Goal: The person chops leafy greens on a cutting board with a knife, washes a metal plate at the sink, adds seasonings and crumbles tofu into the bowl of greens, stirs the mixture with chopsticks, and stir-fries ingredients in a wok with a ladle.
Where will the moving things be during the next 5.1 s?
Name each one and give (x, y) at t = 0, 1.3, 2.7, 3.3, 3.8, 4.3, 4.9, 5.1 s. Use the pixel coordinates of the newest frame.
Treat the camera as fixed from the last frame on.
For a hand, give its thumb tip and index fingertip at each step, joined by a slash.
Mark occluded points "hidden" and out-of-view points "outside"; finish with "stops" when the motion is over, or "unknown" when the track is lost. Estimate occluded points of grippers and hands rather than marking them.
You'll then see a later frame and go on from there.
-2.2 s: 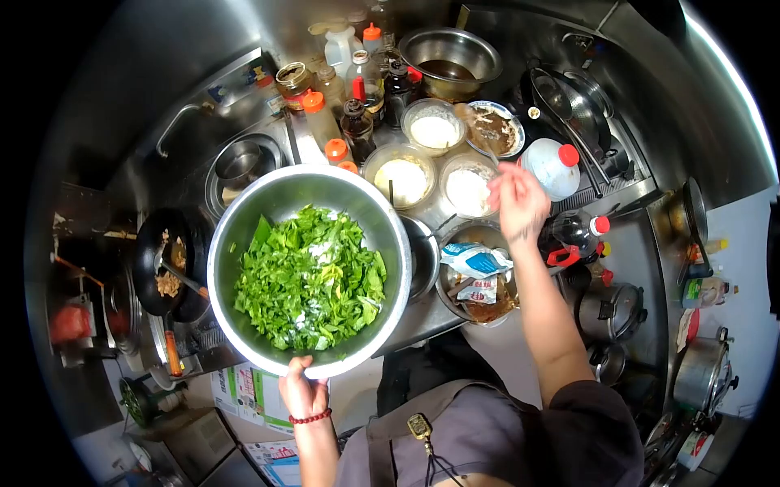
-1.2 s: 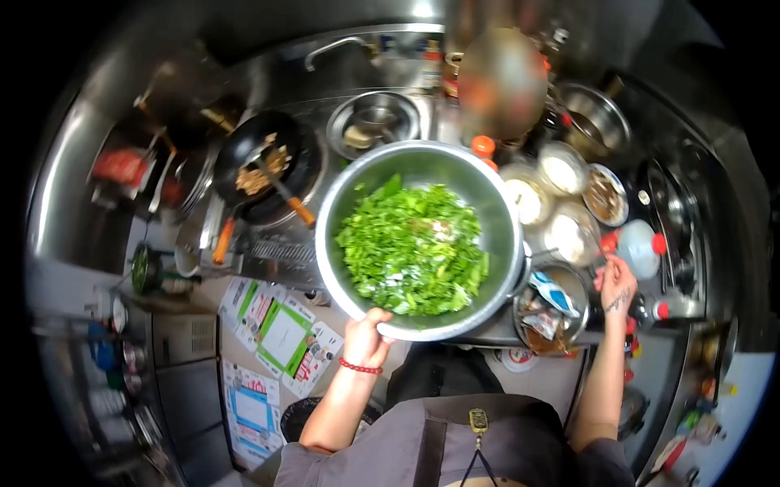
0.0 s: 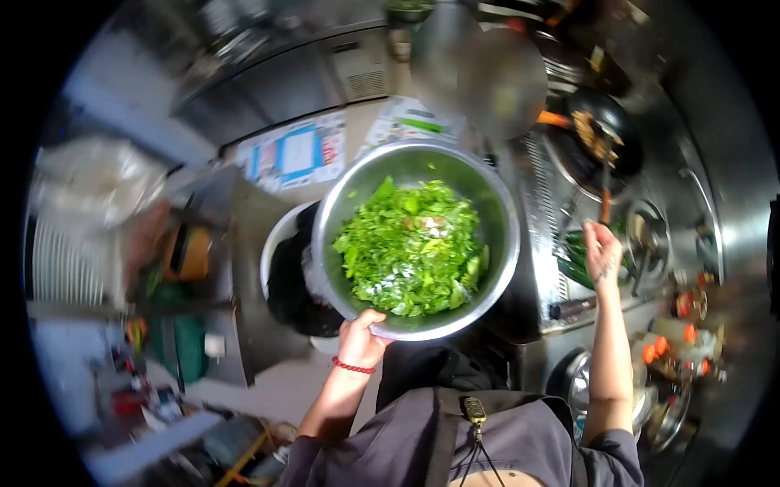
large steel bowl of chopped greens: (416, 240) (391, 265) (346, 235) (359, 220) (370, 209) (504, 199) (536, 210) (532, 200)
pair of wooden chopsticks: hidden hidden hidden hidden (503, 139) (546, 224) (551, 222) (537, 232)
left hand: (381, 314)/(382, 299) (429, 305)/(431, 307) (359, 294)/(357, 295) unknown
right hand: (589, 228)/(588, 231) (440, 155)/(432, 146) (357, 26)/(359, 28) unknown

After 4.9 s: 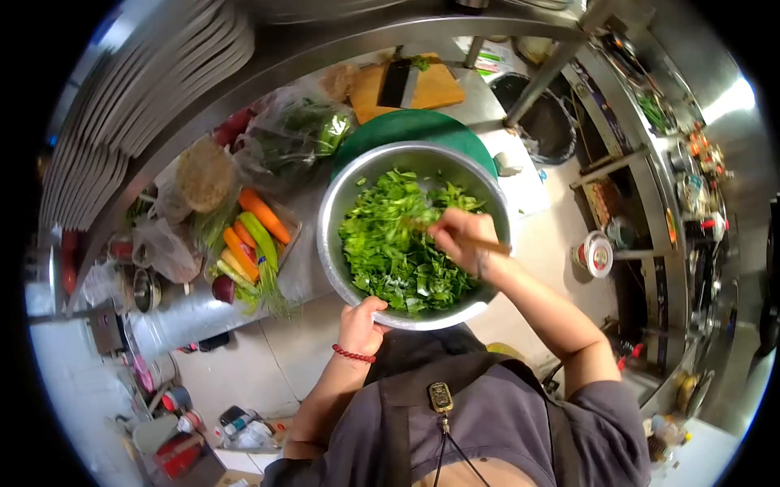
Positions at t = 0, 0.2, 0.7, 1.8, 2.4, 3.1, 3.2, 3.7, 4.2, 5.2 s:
large steel bowl of chopped greens: (413, 235) (402, 220) (405, 160) stops
pair of wooden chopsticks: (457, 236) (436, 266) (400, 216) stops
white block of tofu: (507, 163) (507, 163) hidden hidden (384, 151) (416, 121) (413, 124) (398, 135) (378, 153) (392, 134)
left hand: (378, 302)/(378, 297) (370, 284)/(371, 276) (372, 224)/(375, 225) (412, 133)/(409, 145) (334, 128)/(368, 125) (377, 101)/(390, 121) (376, 99)/(389, 117) (363, 123)/(384, 112) (342, 125)/(387, 126) (372, 111)/(398, 114)
right hand: (438, 233)/(440, 232) (437, 263)/(418, 250) (505, 175)/(496, 155) (408, 116)/(411, 107) (357, 188)/(330, 141) (386, 104)/(402, 107) (393, 101)/(402, 109) (390, 126)/(394, 112) (364, 183)/(353, 144) (371, 125)/(366, 103)

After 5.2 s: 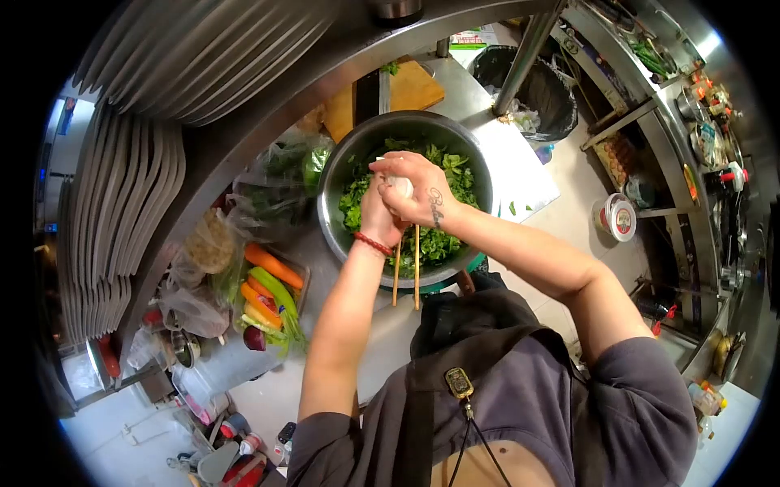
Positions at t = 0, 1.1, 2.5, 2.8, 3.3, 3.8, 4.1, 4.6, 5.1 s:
white block of tofu: (400, 187) (403, 178) (394, 169) (401, 187) (401, 180) (390, 179) (383, 173) (385, 159) (389, 168)
left hand: (378, 166)/(403, 165) (403, 174)/(398, 173) (366, 162)/(382, 164) (376, 175)/(402, 186) (409, 186)/(402, 183) (384, 170)/(400, 164) (375, 169)/(389, 165) (375, 155)/(387, 160) (371, 150)/(382, 157)
right hand: (386, 187)/(378, 165) (405, 151)/(397, 158) (401, 154)/(396, 151) (389, 187)/(385, 172) (395, 156)/(389, 163) (392, 167)/(391, 161) (378, 210)/(376, 180) (394, 152)/(394, 153) (397, 162)/(390, 161)

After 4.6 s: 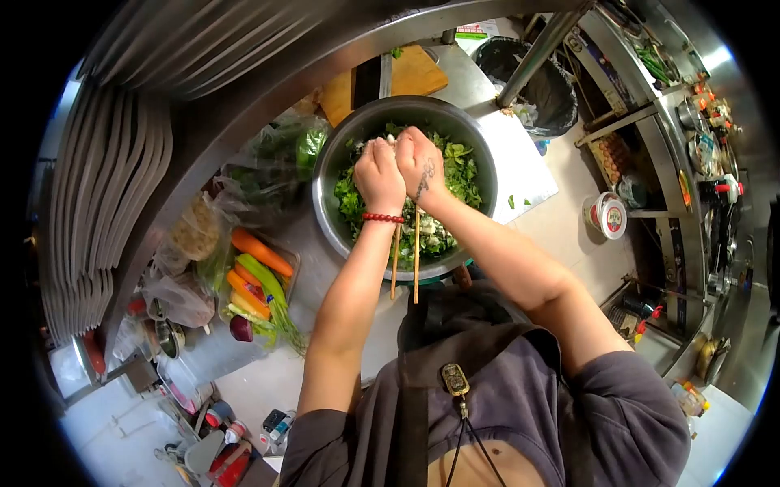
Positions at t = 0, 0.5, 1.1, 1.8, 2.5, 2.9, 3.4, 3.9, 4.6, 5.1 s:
white block of tofu: (391, 145) (394, 154) (408, 161) (409, 142) (396, 158) (427, 164) (424, 164) (411, 162) (401, 171) (405, 166)
left hand: (382, 140)/(392, 146) (377, 134)/(387, 143) (392, 148)/(395, 153) (385, 153)/(397, 151) (379, 156)/(394, 155) (382, 147)/(399, 142) (384, 154)/(396, 146) (375, 151)/(386, 149) (379, 150)/(389, 143) (391, 159)/(405, 150)
right hand: (401, 138)/(400, 140) (404, 149)/(395, 148) (399, 132)/(398, 139) (392, 137)/(393, 146) (382, 150)/(383, 144) (389, 154)/(389, 142) (393, 155)/(390, 135) (383, 166)/(375, 151) (389, 136)/(381, 129) (396, 148)/(389, 142)

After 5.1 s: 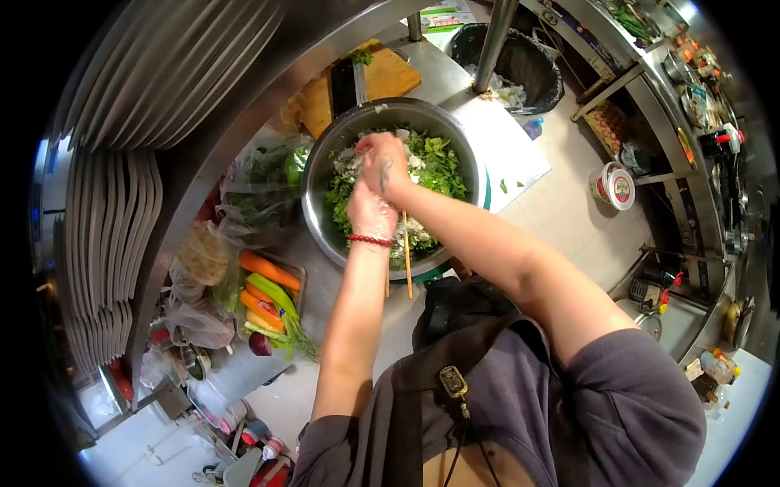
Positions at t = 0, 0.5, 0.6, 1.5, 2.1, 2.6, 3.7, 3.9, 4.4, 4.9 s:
white block of tofu: (381, 168) (381, 166) (381, 166) (393, 158) (393, 159) (380, 162) (375, 174) (377, 170) (380, 167) (367, 176)
left hand: (364, 164)/(378, 153) (366, 164)/(380, 152) (361, 162)/(375, 152) (351, 169)/(368, 160) (339, 177)/(359, 159) (337, 183)/(351, 166) (343, 180)/(346, 182) (344, 170)/(351, 167) (354, 183)/(358, 171) (336, 185)/(337, 179)
right hand: (370, 152)/(363, 149) (370, 150)/(367, 142) (365, 157)/(363, 147) (359, 170)/(358, 159) (344, 162)/(347, 152) (342, 192)/(342, 173) (385, 138)/(373, 134) (401, 140)/(392, 138) (404, 140)/(396, 133) (377, 152)/(373, 146)

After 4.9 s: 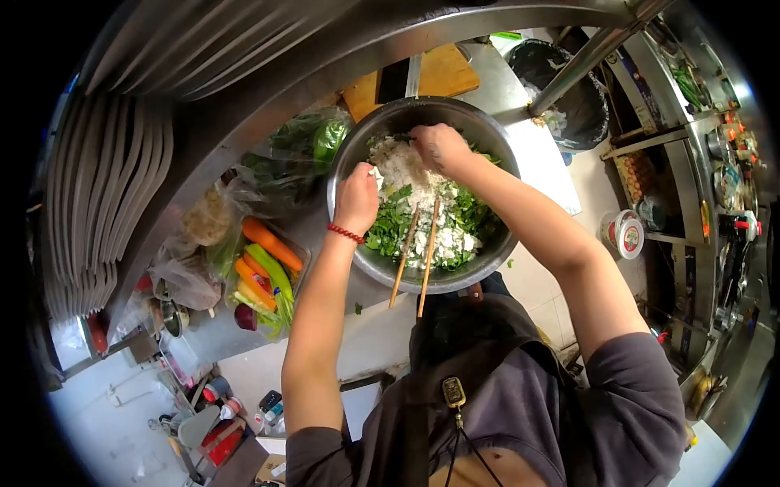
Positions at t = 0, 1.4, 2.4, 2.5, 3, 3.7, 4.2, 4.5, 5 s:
large steel bowl of chopped greens: (423, 195) (423, 195) (423, 195) (423, 195) (423, 195) (543, 224) (644, 237) (649, 203) (650, 142)
pair of wooden chopsticks: (418, 253) (418, 253) (418, 253) (423, 237) (484, 159) (562, 253) (683, 228) (669, 227) (679, 110)
white block of tofu: (406, 175) (426, 175) (412, 181) (412, 181) (412, 181) (533, 180) (638, 220) (655, 193) (663, 139)
left hand: (372, 178)/(374, 172) (414, 189)/(417, 205) (363, 198)/(366, 182) (371, 202)/(371, 176) (345, 237)/(341, 228) (493, 285)/(492, 274) (622, 261)/(618, 254) (641, 232)/(636, 231) (633, 150)/(629, 146)
right hand: (422, 151)/(418, 144) (439, 208)/(443, 197) (462, 194)/(451, 184) (437, 236)/(410, 226) (475, 156)/(472, 160) (581, 250)/(588, 258) (695, 227)/(696, 227) (679, 213)/(679, 221) (688, 106)/(687, 106)

